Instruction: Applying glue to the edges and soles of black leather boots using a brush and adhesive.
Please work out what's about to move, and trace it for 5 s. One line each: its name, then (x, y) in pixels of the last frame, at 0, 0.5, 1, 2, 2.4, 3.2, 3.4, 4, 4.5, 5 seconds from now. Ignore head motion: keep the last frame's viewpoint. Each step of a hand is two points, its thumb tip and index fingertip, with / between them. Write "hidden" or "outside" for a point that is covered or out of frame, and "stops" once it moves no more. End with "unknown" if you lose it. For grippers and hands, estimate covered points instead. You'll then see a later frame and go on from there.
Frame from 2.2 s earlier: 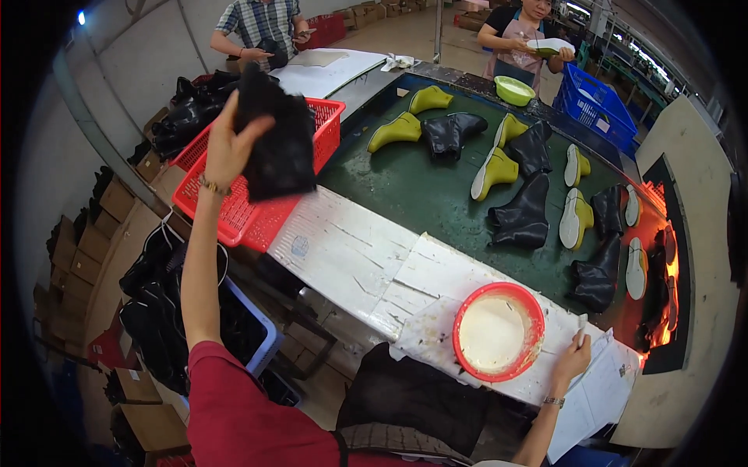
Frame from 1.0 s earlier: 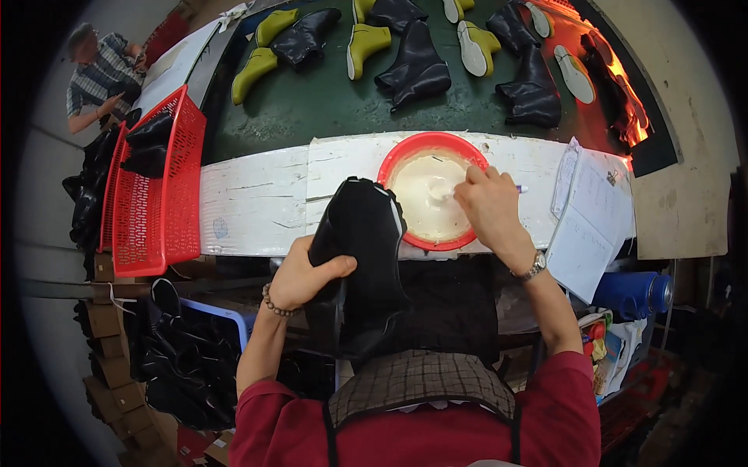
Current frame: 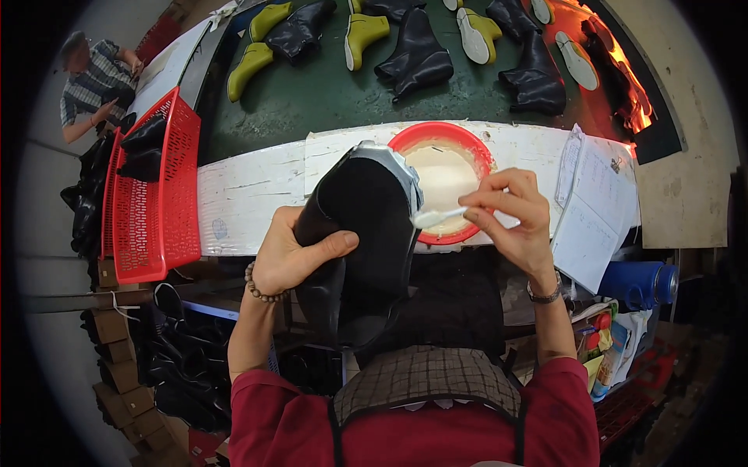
black leather boot upper: (356, 243) (330, 189) (301, 195) (349, 176) (362, 171) (338, 137) (307, 129) (292, 115) (328, 202) (344, 214)
white glue brush: (456, 214) (438, 175) (456, 180) (433, 189) (444, 155) (425, 177) (412, 226) (437, 162) (447, 158) (436, 155)
left hand: (354, 240)/(346, 243) (324, 191)/(319, 186) (320, 260)/(273, 180) (346, 243)/(320, 196) (353, 246)/(325, 198) (337, 186)/(297, 156) (316, 175)/(281, 166) (294, 187)/(257, 158) (265, 271)/(284, 223) (272, 274)/(276, 200)
right hand: (470, 207)/(470, 193) (448, 192)/(451, 176) (467, 184)/(463, 176) (457, 197)/(456, 185) (465, 166)/(466, 148) (456, 190)/(457, 170) (443, 229)/(441, 209) (455, 178)/(455, 172) (466, 163)/(461, 146) (454, 158)/(445, 145)

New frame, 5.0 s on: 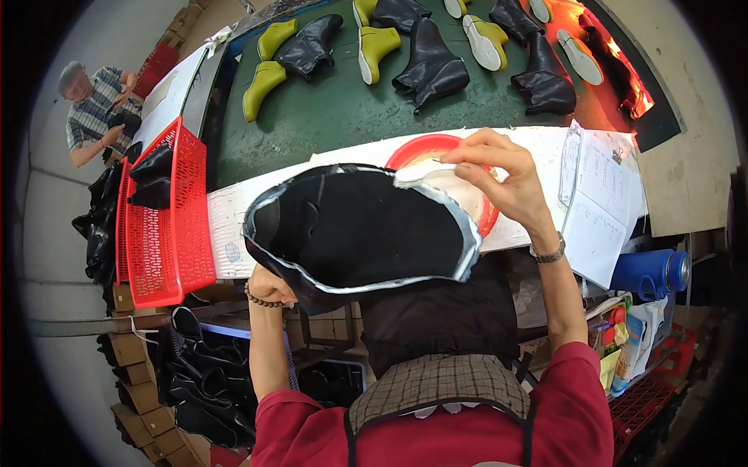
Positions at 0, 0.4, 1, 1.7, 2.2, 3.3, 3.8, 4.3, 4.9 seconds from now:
black leather boot upper: (356, 231) (359, 237) (417, 265) (304, 119) (308, 107) (302, 121) stops
white glue brush: (442, 169) (445, 171) (377, 186) (523, 150) (523, 149) (526, 159) (522, 154) (521, 150) (507, 147)
black leather boot upper: (153, 165) (153, 165) (153, 165) (153, 165) (153, 165) (154, 167) (155, 184) (160, 258) (161, 287)
black leather boot upper: (151, 194) (151, 194) (151, 194) (151, 194) (151, 194) (151, 194) (145, 206) (143, 236) (143, 236)
left hand: (290, 294)/(290, 222) (295, 298)/(304, 231) (329, 302)/(367, 254) (291, 171)/(288, 140) (276, 137)/(281, 120) (187, 169)/(189, 163) (167, 187)/(162, 193) (68, 203)/(69, 188) (162, 296)/(142, 293)
right hand: (460, 171)/(450, 159) (461, 173)/(450, 160) (414, 173)/(400, 164) (528, 160)/(519, 162) (528, 163)/(520, 165) (531, 167)/(526, 181) (525, 165)/(520, 178) (526, 162)/(519, 173) (518, 159)/(511, 173)

